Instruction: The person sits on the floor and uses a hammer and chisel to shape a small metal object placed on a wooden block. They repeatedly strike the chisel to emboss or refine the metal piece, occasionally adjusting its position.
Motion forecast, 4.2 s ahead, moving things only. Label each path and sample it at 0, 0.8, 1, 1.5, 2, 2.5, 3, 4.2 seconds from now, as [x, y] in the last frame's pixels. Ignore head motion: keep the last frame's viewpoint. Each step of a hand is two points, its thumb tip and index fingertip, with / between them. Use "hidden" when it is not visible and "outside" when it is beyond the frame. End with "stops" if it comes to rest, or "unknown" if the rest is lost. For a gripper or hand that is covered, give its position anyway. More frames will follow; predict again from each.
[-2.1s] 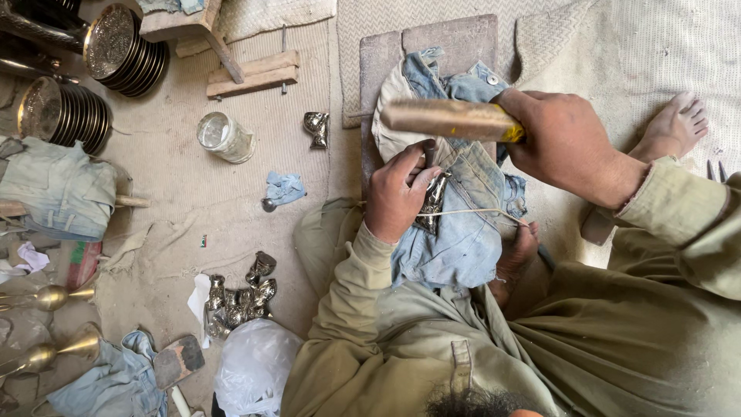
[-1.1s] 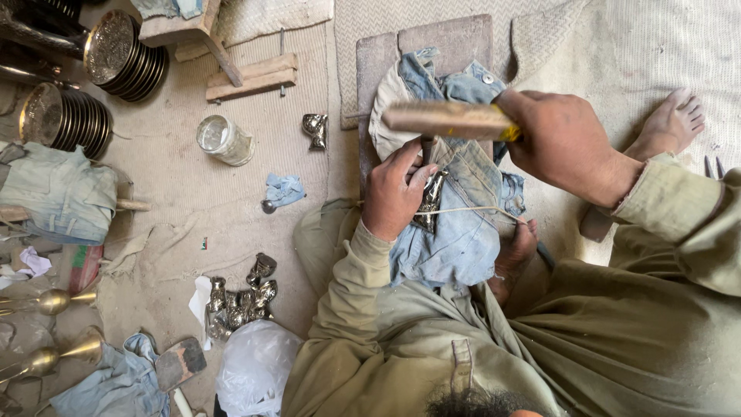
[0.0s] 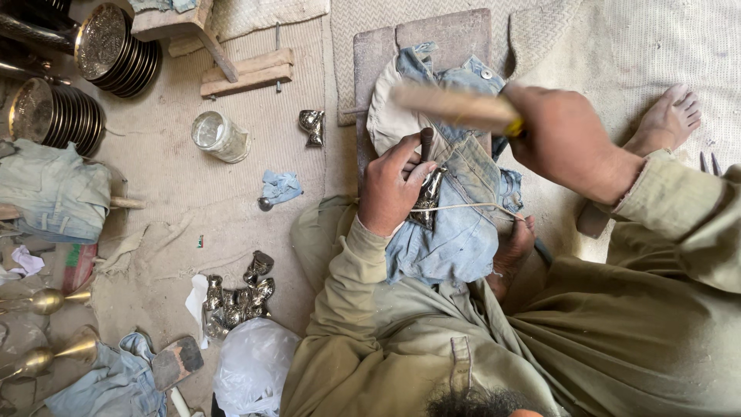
wooden mallet stick with yellow paint: [460, 109] [458, 116] [457, 119] [471, 92] [459, 123] [463, 123] [474, 113] [484, 114]
right hand: [512, 134]/[510, 111] [515, 126]/[516, 112] [515, 130]/[511, 112] [508, 126]/[511, 104] [521, 132]/[518, 117] [525, 128]/[520, 112] [518, 131]/[521, 115] [526, 132]/[528, 112]

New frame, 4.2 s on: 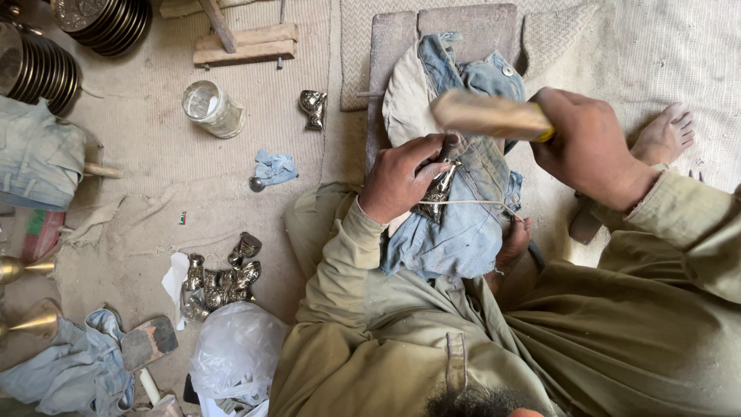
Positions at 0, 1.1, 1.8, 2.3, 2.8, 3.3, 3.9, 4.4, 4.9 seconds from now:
wooden mallet stick with yellow paint: [494, 117] [480, 131] [484, 129] [504, 122] [489, 129] [506, 117] [519, 121] [497, 124] [504, 121]
left hand: [449, 169]/[449, 136] [448, 169]/[442, 148] [449, 169]/[442, 144] [448, 171]/[445, 144] [451, 172]/[445, 148] stops
right hand: [534, 138]/[539, 119] [533, 140]/[537, 123] [538, 132]/[539, 117] [537, 132]/[538, 115] [551, 133]/[545, 118] [544, 130]/[546, 115] [543, 126]/[549, 119] [558, 120]/[556, 114] [562, 126]/[561, 114]

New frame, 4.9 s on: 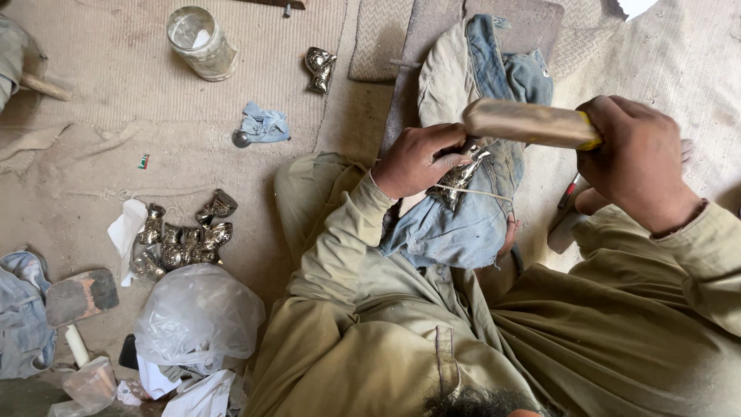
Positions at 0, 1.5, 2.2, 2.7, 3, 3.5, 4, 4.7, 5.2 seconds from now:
wooden mallet stick with yellow paint: [534, 125] [530, 120] [524, 121] [538, 97] [537, 86] [516, 104] [519, 106] [688, 54] outside
small dark metal chisel: [469, 146] [463, 141] [461, 142] [455, 136] [453, 130] [453, 128] [453, 129] [431, 125] [443, 136]
left hand: [470, 163]/[468, 140] [471, 157]/[466, 139] [468, 156]/[465, 140] [465, 154]/[464, 134] [467, 151]/[458, 139] [465, 153]/[461, 132] [462, 151]/[460, 135] [449, 138]/[442, 127] [456, 141]/[450, 132]
right hand: [587, 142]/[592, 130] [597, 123]/[601, 129] [593, 119]/[585, 114] [568, 106]/[579, 98] [570, 111]/[576, 105] [578, 108]/[590, 117] [590, 109]/[592, 111] [645, 100]/[640, 94] [721, 215]/[725, 218]

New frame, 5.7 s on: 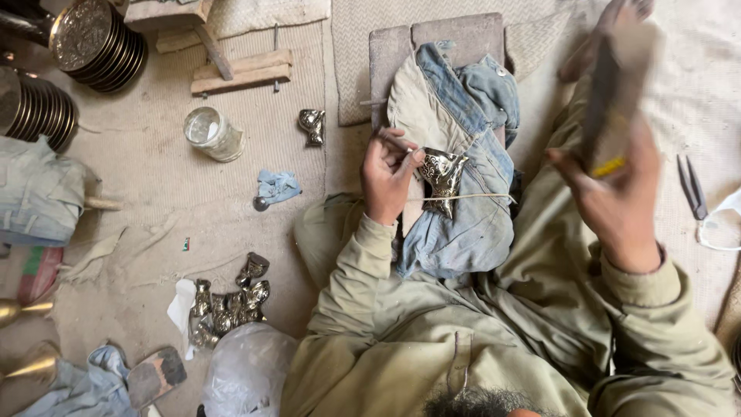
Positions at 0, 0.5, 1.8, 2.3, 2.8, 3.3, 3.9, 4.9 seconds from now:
wooden mallet stick with yellow paint: [616, 102] [505, 62] [491, 95] [491, 85] [494, 96] [499, 107] [534, 100] [441, 132]
small dark metal chisel: [398, 144] [438, 127] [441, 119] [440, 120] [443, 124] [452, 126] [457, 126] [417, 143]
left hand: [419, 153]/[403, 135] [448, 154]/[440, 117] [447, 145]/[441, 110] [446, 146]/[443, 110] [447, 148]/[443, 108] [454, 152]/[455, 115] [454, 151]/[459, 115] [422, 153]/[420, 131]
right hand: [553, 159]/[597, 119] [502, 118]/[520, 49] [525, 120]/[536, 105] [522, 126]/[532, 107] [526, 123]/[537, 105] [541, 129]/[556, 118] [557, 146]/[573, 143] [441, 191]/[456, 169]

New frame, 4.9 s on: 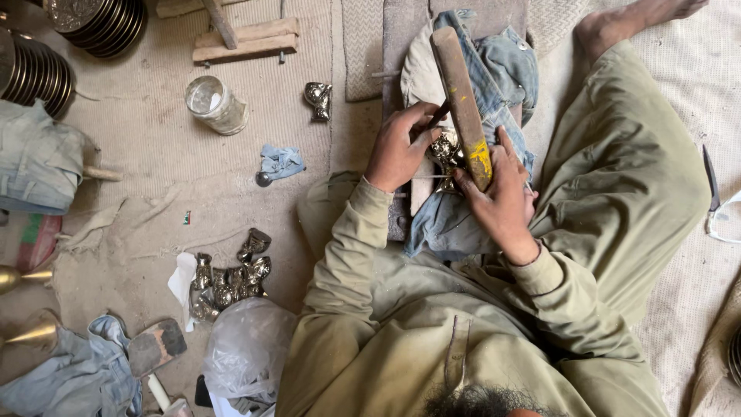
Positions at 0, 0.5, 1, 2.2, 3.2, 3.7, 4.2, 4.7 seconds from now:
wooden mallet stick with yellow paint: [462, 107] [547, 142] [561, 160] [536, 155] [538, 157] [566, 171] [537, 159] [552, 172]
small dark metal chisel: [435, 118] [468, 138] [486, 140] [482, 139] [484, 142] [484, 147] [480, 146] [474, 148]
shiny fish-shaped metal piece: [446, 160] [462, 168] stops
left hand: [441, 130]/[439, 106] [469, 156]/[473, 125] [474, 157]/[497, 123] [474, 156]/[493, 125] [472, 155]/[497, 129] [470, 157]/[495, 136] [466, 159]/[490, 136] [463, 158]/[483, 141]
right hand: [460, 171]/[477, 148] [521, 187]/[538, 171] [541, 177]/[557, 175] [552, 181]/[563, 178] [553, 178]/[562, 174] [552, 175]/[565, 174] [555, 183]/[563, 174] [560, 178]/[566, 176]

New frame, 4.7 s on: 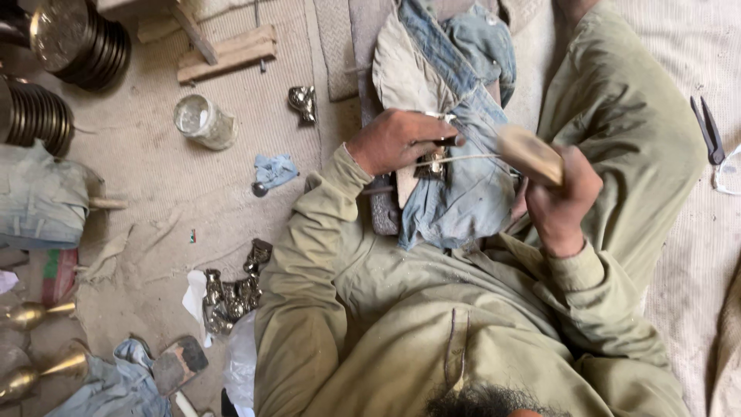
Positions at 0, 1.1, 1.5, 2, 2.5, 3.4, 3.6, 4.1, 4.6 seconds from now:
wooden mallet stick with yellow paint: [531, 156] [527, 144] [560, 145] [514, 145] [545, 150] [542, 150] [542, 151] [552, 153] [511, 138]
small dark metal chisel: [449, 141] [465, 130] [463, 130] [462, 128] [464, 129] [465, 130] [465, 132] [462, 135] [464, 126]
left hand: [440, 153]/[457, 133] [451, 147]/[476, 117] [447, 149]/[470, 119] [447, 148]/[471, 117] [448, 146]/[473, 117] [447, 144]/[476, 116] [447, 144]/[475, 119] [443, 146]/[473, 123] [444, 145]/[469, 117]
right hand: [540, 161]/[545, 159] [510, 169]/[529, 162] [526, 164]/[540, 154] [525, 168]/[534, 162] [524, 164]/[536, 158] [528, 164]/[538, 156] [529, 163]/[538, 155] [530, 163]/[541, 158] [528, 173]/[533, 157]

